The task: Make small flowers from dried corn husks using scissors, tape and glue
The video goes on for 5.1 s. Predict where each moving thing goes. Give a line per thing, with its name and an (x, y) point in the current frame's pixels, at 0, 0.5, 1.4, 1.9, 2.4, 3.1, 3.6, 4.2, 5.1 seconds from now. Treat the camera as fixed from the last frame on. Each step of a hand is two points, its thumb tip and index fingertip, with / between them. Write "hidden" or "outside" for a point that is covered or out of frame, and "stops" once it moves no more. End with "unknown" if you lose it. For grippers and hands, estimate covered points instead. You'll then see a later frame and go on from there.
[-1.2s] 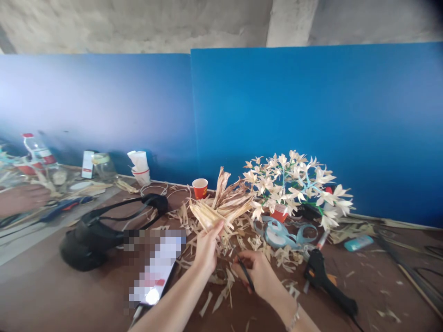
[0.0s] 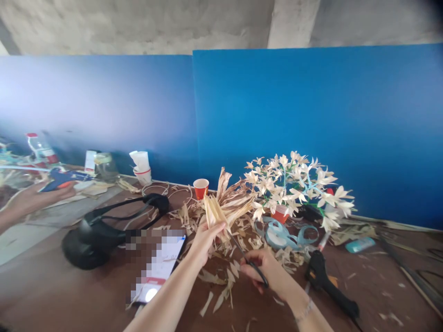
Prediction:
black-handled scissors: (252, 266) (251, 264) (252, 265) (248, 261) (222, 247) (230, 248) stops
broad dried corn husk: (215, 213) (220, 218) (222, 223) (199, 209) (202, 211) (209, 212) (205, 217) (205, 223) (205, 223)
small corn husk petal: hidden hidden hidden hidden hidden (234, 233) (242, 242) (248, 246) (250, 247)
left hand: (226, 223)/(225, 226) (229, 228)/(226, 226) (232, 240)/(231, 236) (216, 216)/(214, 213) (218, 218)/(216, 217) (222, 221)/(221, 221) (214, 218)/(196, 201) (245, 245)/(246, 249) (249, 250)/(247, 259)
right hand: (240, 266)/(243, 271) (242, 270)/(243, 272) (244, 272)/(247, 276) (239, 263)/(245, 258) (224, 249)/(225, 237) (235, 233)/(238, 239) (246, 243)/(250, 254) (247, 249)/(251, 254) (250, 250)/(253, 257)

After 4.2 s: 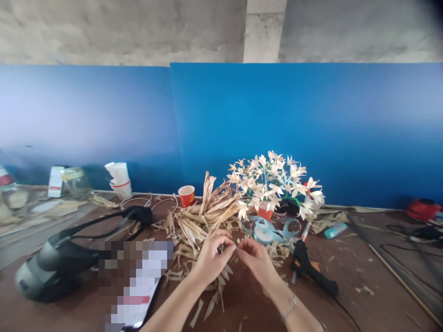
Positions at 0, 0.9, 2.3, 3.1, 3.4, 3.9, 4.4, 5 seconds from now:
left hand: (233, 245)/(234, 250) (237, 249)/(235, 258) (232, 250)/(237, 246) (233, 253)/(240, 242) (234, 246)/(237, 248) (233, 248)/(234, 254) (230, 243)/(232, 247) (229, 247)/(232, 252)
right hand: (235, 249)/(239, 254) (238, 249)/(241, 256) (240, 249)/(242, 253) (242, 243)/(243, 253) (242, 247)/(238, 243) (243, 250)/(241, 256) (246, 246)/(242, 239) (246, 246)/(244, 252)

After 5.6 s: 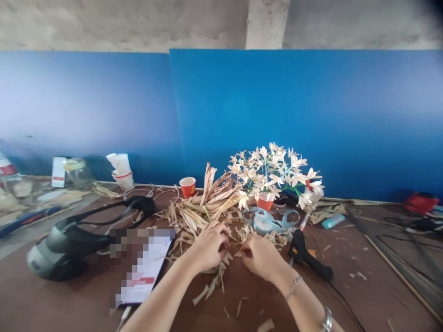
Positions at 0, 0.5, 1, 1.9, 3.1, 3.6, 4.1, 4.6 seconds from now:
left hand: (225, 249)/(231, 252) (226, 254)/(230, 252) (227, 253)/(230, 255) (234, 235)/(235, 239) (231, 231)/(232, 236) (232, 229)/(234, 234) (235, 233)/(235, 239) (233, 239)/(235, 243)
right hand: (247, 252)/(243, 259) (253, 245)/(244, 244) (252, 247)/(244, 246) (242, 239)/(239, 243) (244, 232)/(237, 232) (242, 234)/(239, 236) (240, 236)/(238, 239) (242, 238)/(241, 245)

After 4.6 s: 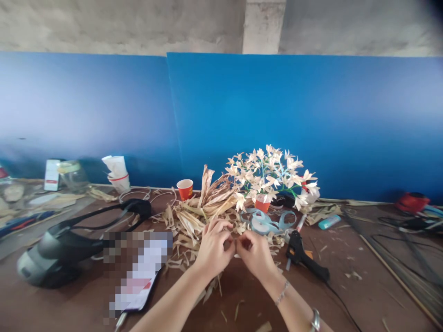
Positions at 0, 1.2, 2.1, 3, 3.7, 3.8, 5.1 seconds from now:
small corn husk petal: (235, 239) (236, 250) stops
small corn husk petal: hidden hidden (234, 237) (234, 235) (235, 237) (236, 238) (242, 250)
left hand: (231, 241)/(232, 245) (222, 247)/(224, 248) (233, 239)/(233, 237) (228, 242)/(237, 233) (231, 241)/(232, 245) (233, 240)/(234, 244) (226, 257)/(227, 260)
right hand: (239, 240)/(239, 247) (244, 244)/(245, 253) (238, 244)/(233, 247) (238, 241)/(238, 239) (240, 241)/(239, 246) (241, 240)/(241, 246) (249, 240)/(244, 243)

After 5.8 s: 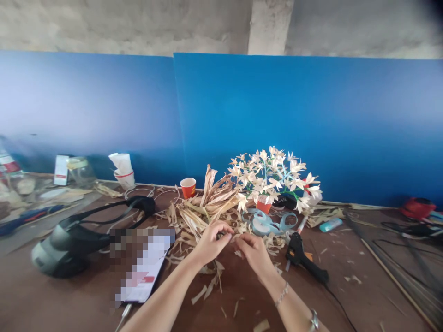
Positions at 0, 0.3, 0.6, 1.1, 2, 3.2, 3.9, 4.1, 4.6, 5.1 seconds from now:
small corn husk petal: (235, 236) (236, 236) (235, 234) (237, 237) (241, 245) hidden hidden hidden hidden hidden
small corn husk petal: hidden hidden hidden hidden hidden (219, 225) (233, 238) (234, 238) (237, 238) (238, 235)
left hand: (229, 234)/(234, 235) (231, 239)/(237, 236) (231, 234)/(234, 236) (234, 237)/(235, 242) (217, 223)/(218, 226) (221, 223)/(224, 227) (228, 237)/(232, 239) (231, 240)/(234, 241) (236, 237)/(235, 243) (236, 237)/(235, 241)
right hand: (237, 238)/(236, 251) (241, 233)/(239, 248) (239, 238)/(238, 225) (242, 239)/(242, 245) (244, 240)/(244, 247) (228, 260)/(226, 263) (236, 242)/(233, 242) (237, 241)/(236, 246) (242, 239)/(243, 244) (243, 237)/(240, 243)

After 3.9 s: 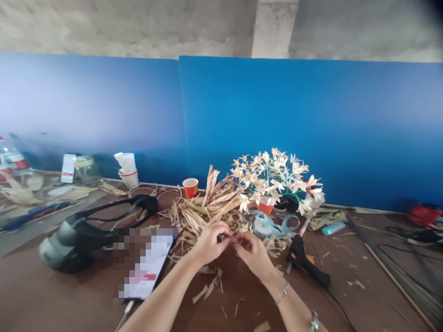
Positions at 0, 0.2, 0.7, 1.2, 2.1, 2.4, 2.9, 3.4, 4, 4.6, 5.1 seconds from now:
small corn husk petal: (234, 239) (235, 239) (238, 239) (239, 236) (242, 246) hidden hidden hidden hidden hidden hidden
narrow pale corn husk piece: hidden hidden hidden hidden hidden (212, 221) (203, 199) (201, 204) (189, 214) (199, 191) (163, 242)
thin corn husk strip: hidden hidden hidden hidden hidden hidden hidden hidden hidden (183, 204) (199, 204)
left hand: (229, 238)/(233, 240) (232, 241)/(235, 242) (237, 238)/(236, 244) (237, 238)/(236, 242) (198, 209)/(197, 212) (194, 211)/(197, 208) (208, 211)/(206, 206) (201, 208)/(202, 206) (202, 209)/(205, 212) (185, 206)/(186, 207) (190, 206)/(191, 208)
right hand: (237, 243)/(235, 243) (239, 242)/(237, 246) (243, 240)/(244, 245) (244, 238)/(241, 244) (245, 241)/(245, 247) (214, 222)/(216, 227) (216, 208)/(215, 211) (209, 212)/(205, 217) (207, 208)/(203, 212) (234, 187)/(232, 184) (213, 203)/(210, 197)

